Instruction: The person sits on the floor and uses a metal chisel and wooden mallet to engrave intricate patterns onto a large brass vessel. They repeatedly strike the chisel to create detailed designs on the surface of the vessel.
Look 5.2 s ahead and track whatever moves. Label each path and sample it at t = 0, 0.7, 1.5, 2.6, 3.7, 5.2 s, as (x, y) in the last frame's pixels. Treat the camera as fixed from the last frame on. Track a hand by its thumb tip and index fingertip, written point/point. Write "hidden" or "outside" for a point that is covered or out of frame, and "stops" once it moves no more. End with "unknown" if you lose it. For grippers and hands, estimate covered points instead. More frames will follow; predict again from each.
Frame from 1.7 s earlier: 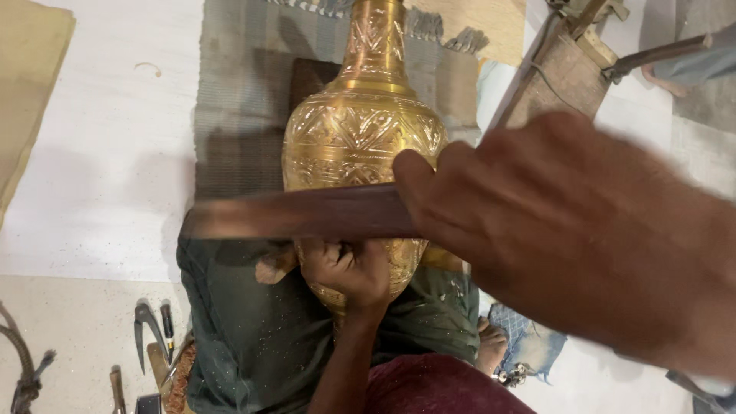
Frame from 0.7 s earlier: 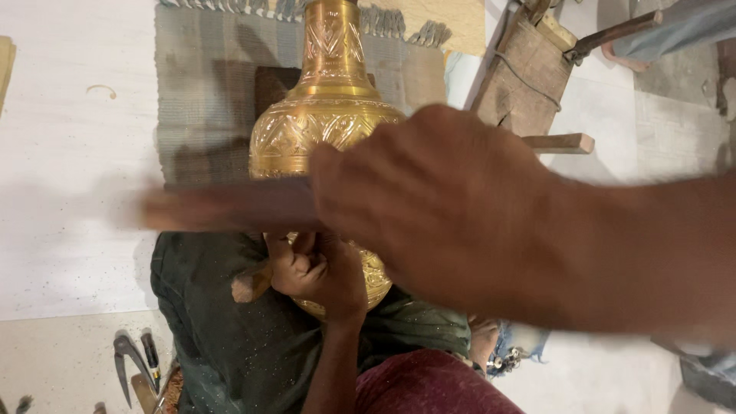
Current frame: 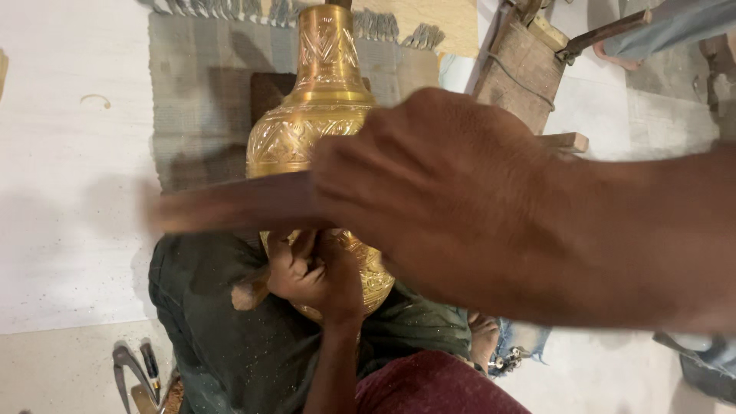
dark wooden mallet stick: (287, 201) (318, 187) (292, 145) (386, 159) (456, 145) (347, 90)
small metal chisel: hidden hidden (331, 204) (347, 202) (375, 200) (303, 159)
left hand: (323, 224)/(302, 211) (328, 223)/(307, 200) (336, 219)/(331, 189) (340, 223)/(349, 201) (347, 232)/(371, 193) (304, 185)/(294, 135)
right hand: (353, 223)/(298, 145) (443, 189)/(406, 159) (455, 189)/(443, 164) (469, 191)/(455, 170) (489, 242)/(483, 224) (455, 162)/(430, 123)

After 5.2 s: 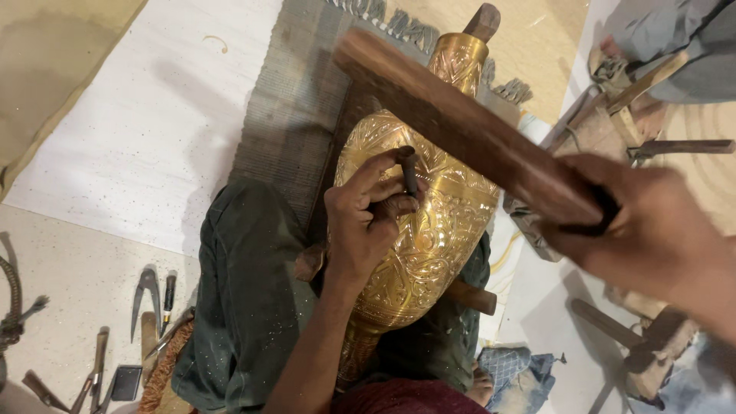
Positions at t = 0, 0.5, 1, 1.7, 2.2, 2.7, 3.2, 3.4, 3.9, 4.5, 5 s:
dark wooden mallet stick: (471, 129) (470, 49) (431, 121) (417, 133) (416, 133) (393, 106) (392, 69) (391, 112) (376, 106) (401, 164) (398, 161)
small metal chisel: (409, 175) (412, 168) (409, 168) (408, 179) (406, 182) (404, 184) (404, 189) (403, 189) (401, 197) (403, 204) (406, 209)
left hand: (397, 198)/(414, 152) (409, 186)/(413, 147) (408, 189)/(409, 152) (411, 193)/(405, 158) (411, 200)/(403, 163) (411, 202)/(405, 170) (411, 206)/(399, 169) (410, 214)/(399, 175) (400, 220)/(394, 173) (407, 224)/(401, 190) (399, 235)/(401, 192)
right hand: (550, 229)/(539, 185) (537, 157)/(536, 136) (534, 158)/(537, 130) (540, 171)/(538, 145) (552, 176)/(541, 152) (546, 168)/(549, 148) (534, 169)/(527, 165) (531, 176)/(529, 149) (533, 175)/(528, 153) (503, 202)/(512, 180) (501, 194)/(507, 163)

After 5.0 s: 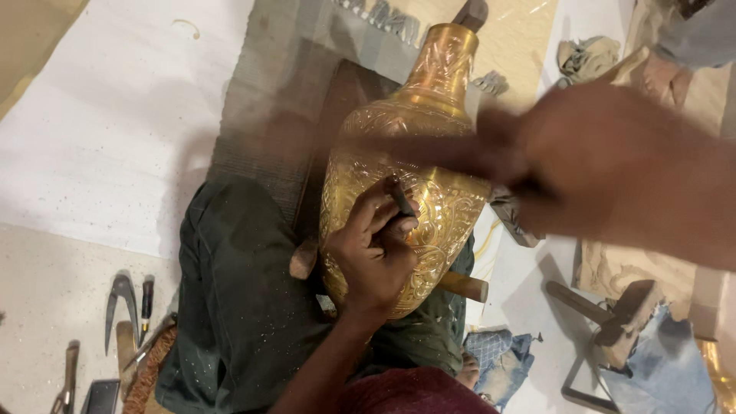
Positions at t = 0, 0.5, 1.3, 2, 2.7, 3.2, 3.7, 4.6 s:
dark wooden mallet stick: (397, 149) (388, 172) (399, 193) (322, 136) (369, 204) (510, 303) (519, 261) (353, 183)
small metal chisel: (401, 199) (401, 207) (408, 225) (398, 230) (378, 207) (362, 189) (368, 225) (379, 237)
left hand: (395, 225)/(397, 181) (399, 226)/(399, 188) (398, 230)/(397, 200) (401, 238)/(395, 218) (375, 236)/(358, 208) (375, 206)/(367, 165) (377, 236)/(362, 211) (378, 247)/(377, 227)
right hand: (501, 181)/(506, 150) (499, 202)/(498, 185) (527, 237)/(512, 199) (507, 220)/(491, 198) (527, 266)/(509, 228) (473, 345)/(476, 330) (475, 339)/(485, 321) (522, 260)/(524, 233)

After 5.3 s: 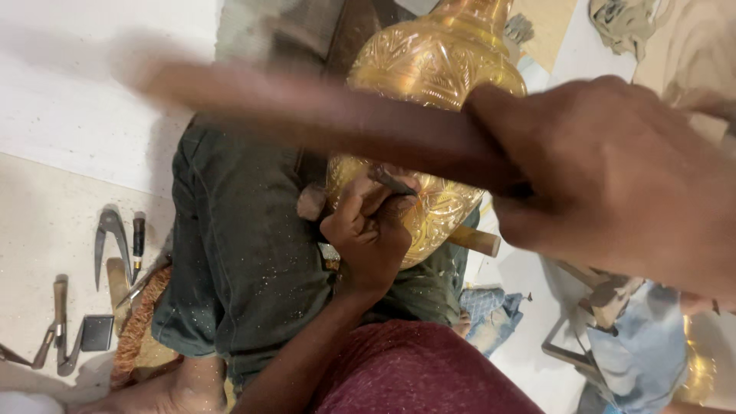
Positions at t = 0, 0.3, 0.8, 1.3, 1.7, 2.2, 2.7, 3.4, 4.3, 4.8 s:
dark wooden mallet stick: (339, 122) (339, 72) (308, 95) (360, 158) (309, 101) (330, 98) (361, 110) (362, 140) (449, 199) (367, 193)
small metal chisel: (393, 183) (393, 184) (395, 186) (396, 189) (396, 192) (400, 194) (399, 200) hidden hidden hidden
left hand: (391, 194)/(393, 171) (395, 195)/(395, 171) (392, 200)/(397, 175) (403, 197)/(400, 183) (396, 203)/(401, 179) (396, 205)/(400, 179) (399, 208)/(405, 193) (391, 212)/(396, 210) (386, 230)/(390, 211) (388, 232)/(387, 228)
right hand: (506, 182)/(509, 150) (521, 188)/(526, 145) (528, 196)/(531, 168) (532, 211)/(531, 174) (519, 199)/(516, 167) (515, 209)/(523, 171) (537, 226)/(538, 179) (548, 238)/(544, 199) (528, 248)/(527, 167) (566, 254)/(563, 219)

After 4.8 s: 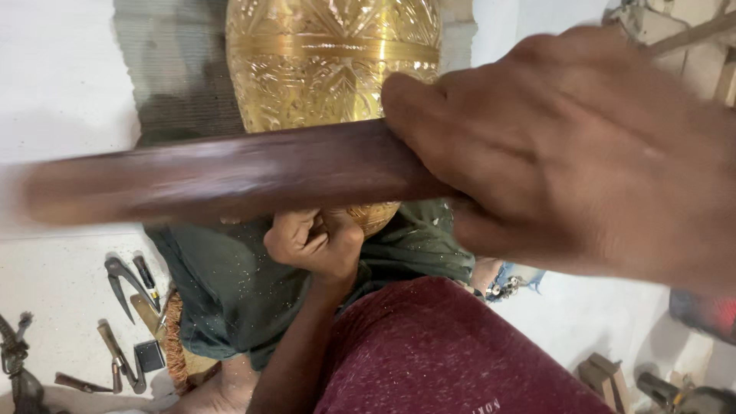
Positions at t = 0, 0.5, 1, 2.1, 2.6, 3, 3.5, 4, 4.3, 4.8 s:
dark wooden mallet stick: (247, 175) (249, 192) (271, 200) (359, 185) (362, 194) (306, 188) (322, 164) (342, 146) (345, 117) (340, 131)
left hand: (328, 200)/(324, 196) (332, 206)/(325, 232) (351, 211)/(334, 221) (336, 213)/(328, 198) (369, 236)/(340, 201) (340, 211)/(339, 222) (340, 201)/(350, 186) (347, 204)/(349, 176) (351, 199)/(363, 170) (357, 221)/(366, 179)
right hand: (507, 165)/(496, 123) (473, 173)/(437, 132) (483, 202)/(455, 144) (495, 182)/(473, 149) (489, 194)/(472, 147) (510, 202)/(485, 176) (514, 209)/(512, 179) (502, 204)/(498, 169) (509, 210)/(507, 184) (505, 224)/(506, 192)

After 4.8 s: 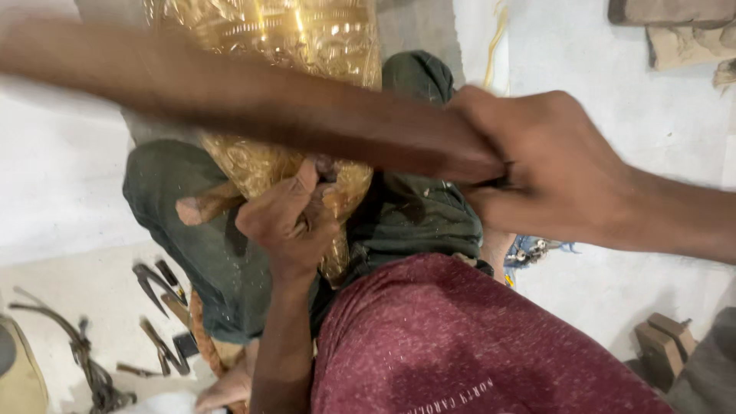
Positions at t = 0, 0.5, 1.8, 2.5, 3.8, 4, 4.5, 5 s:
dark wooden mallet stick: (259, 101) (308, 102) (370, 151) (450, 140) (397, 19) (409, 6) (395, 13) (378, 34)
small metal chisel: (325, 168) (336, 173) (365, 190) (280, 152) (325, 125) (324, 125) (321, 126) (321, 135)
left hand: (319, 202)/(308, 153) (320, 193)/(320, 151) (348, 211)/(361, 175) (301, 159)/(265, 129) (324, 142)/(297, 110) (322, 134)/(302, 108) (322, 140)/(307, 116) (317, 142)/(307, 124)
right hand: (484, 180)/(479, 141) (476, 186)/(461, 153) (465, 221)/(460, 192) (438, 228)/(446, 216) (456, 106)/(444, 70) (459, 102)/(463, 70) (449, 103)/(452, 64) (443, 109)/(446, 75)

